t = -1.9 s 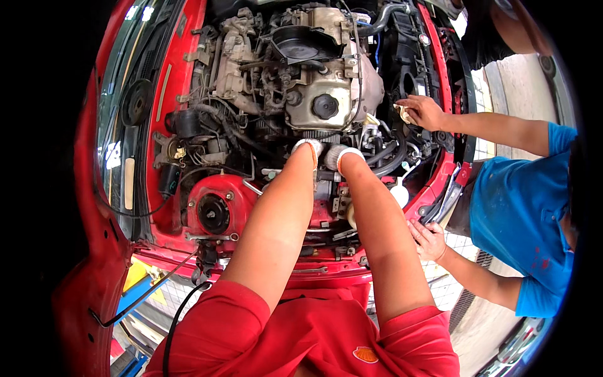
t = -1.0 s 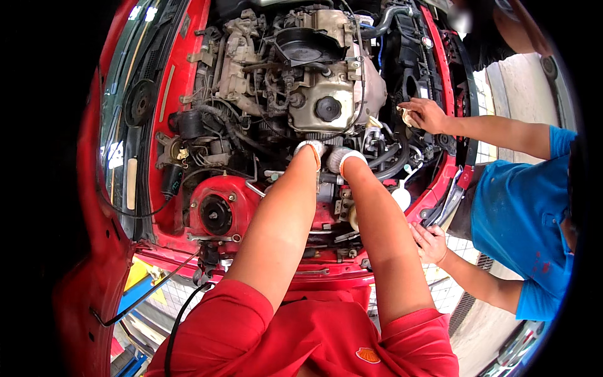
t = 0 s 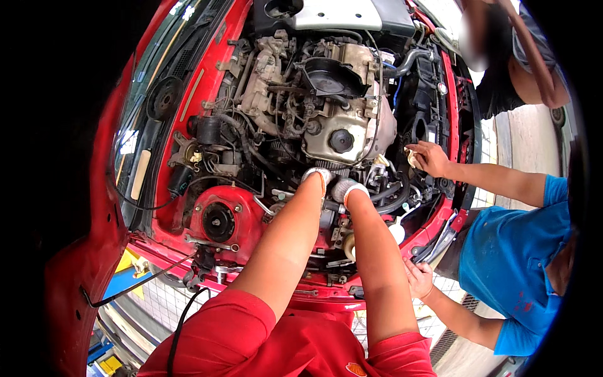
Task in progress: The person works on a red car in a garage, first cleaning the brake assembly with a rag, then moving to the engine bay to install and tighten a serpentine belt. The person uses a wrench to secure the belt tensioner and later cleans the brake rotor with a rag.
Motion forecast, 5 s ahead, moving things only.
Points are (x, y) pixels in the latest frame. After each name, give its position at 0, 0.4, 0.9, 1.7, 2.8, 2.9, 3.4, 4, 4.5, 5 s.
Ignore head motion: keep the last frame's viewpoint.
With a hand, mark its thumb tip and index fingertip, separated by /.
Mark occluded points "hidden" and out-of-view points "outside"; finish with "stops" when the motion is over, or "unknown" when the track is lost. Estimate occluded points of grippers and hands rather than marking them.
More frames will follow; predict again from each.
left hand: (336, 178)/(330, 181) (332, 176)/(327, 179) (333, 178)/(328, 181) (331, 178)/(327, 180) (329, 177)/(327, 179) (331, 177)/(328, 179) (326, 176)/(325, 178) (330, 177)/(328, 178) (328, 177)/(327, 178) (322, 179)/(321, 179)

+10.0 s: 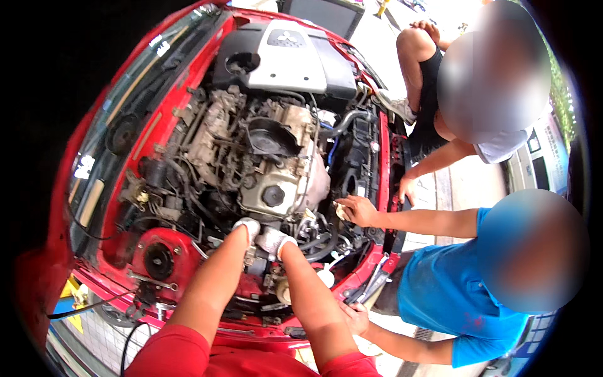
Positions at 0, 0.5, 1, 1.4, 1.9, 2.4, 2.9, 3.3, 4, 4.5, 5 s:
left hand: (251, 230)/(250, 232) (254, 227)/(256, 230) (255, 231)/(255, 235) (251, 242)/(252, 239) (250, 245)/(251, 239) (251, 244)/(252, 240) (260, 238)/(259, 241) (253, 241)/(250, 244) (254, 237)/(254, 237) (257, 236)/(255, 240) (262, 237)/(262, 240)
right hand: (254, 237)/(256, 234) (254, 238)/(259, 237) (255, 239)/(262, 240) (254, 240)/(259, 239) (259, 237)/(260, 238) (264, 243)/(266, 244) (265, 239)/(267, 239) (265, 239)/(266, 239) (262, 240)/(264, 240) (261, 240)/(264, 237) (267, 241)/(268, 242)

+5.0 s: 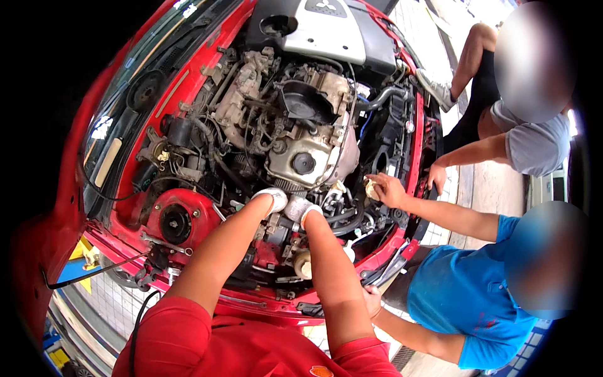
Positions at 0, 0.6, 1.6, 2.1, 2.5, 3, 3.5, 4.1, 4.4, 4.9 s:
left hand: (280, 204)/(279, 207) (270, 205)/(268, 207) (276, 207)/(274, 210) (267, 199)/(263, 200) (270, 204)/(265, 205) (271, 206)/(269, 208) (276, 200)/(274, 203) (281, 202)/(280, 206) (281, 203)/(279, 206) (273, 200)/(273, 203)
right hand: (285, 209)/(285, 210) (276, 208)/(278, 208) (279, 207)/(280, 207) (273, 204)/(274, 205) (273, 207)/(275, 205) (275, 207)/(276, 208) (277, 205)/(278, 205) (285, 207)/(287, 207) (285, 205)/(287, 203) (279, 205)/(279, 206)

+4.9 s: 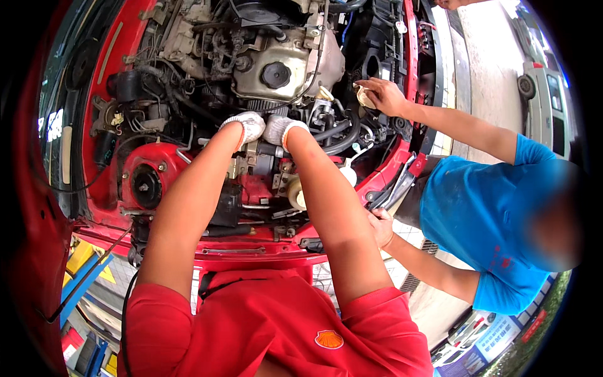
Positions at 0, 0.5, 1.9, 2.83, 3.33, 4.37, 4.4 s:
left hand: (257, 127)/(258, 130) (257, 127)/(257, 131) (264, 127)/(263, 129) (262, 129)/(262, 131) (261, 126)/(261, 129) (180, 322)/(168, 306) (181, 318)/(169, 304)
right hand: (265, 131)/(265, 132) (271, 134)/(271, 135) (272, 130)/(274, 130) (266, 132)/(269, 131) (267, 130)/(269, 126) (355, 247)/(355, 233) (366, 232)/(366, 213)

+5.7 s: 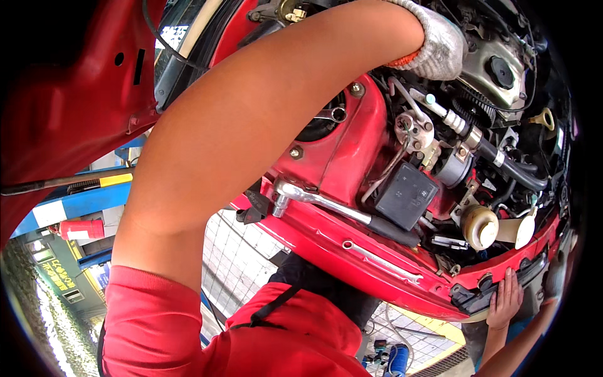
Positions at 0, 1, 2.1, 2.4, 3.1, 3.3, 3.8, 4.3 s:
black work light: (256, 203) (72, 337) (421, 99) (480, 93) (470, 81) (470, 73) (466, 67) (468, 64)
long silver ring wrench: hidden (486, 248) (485, 251) (490, 243) (526, 162) stops
left hand: (444, 64)/(437, 72) (63, 258)/(126, 43) (412, 111)/(405, 10) (456, 96)/(488, 59) (466, 108)/(475, 52) (467, 99)/(469, 46) (457, 89)/(461, 37) (463, 88)/(459, 37)
right hand: (498, 298)/(506, 276) (487, 250)/(495, 227) (478, 257)/(482, 236) (475, 264)/(481, 237) (517, 188)/(525, 162) (517, 186)/(524, 162) (520, 189)/(527, 162) (509, 199)/(518, 165)

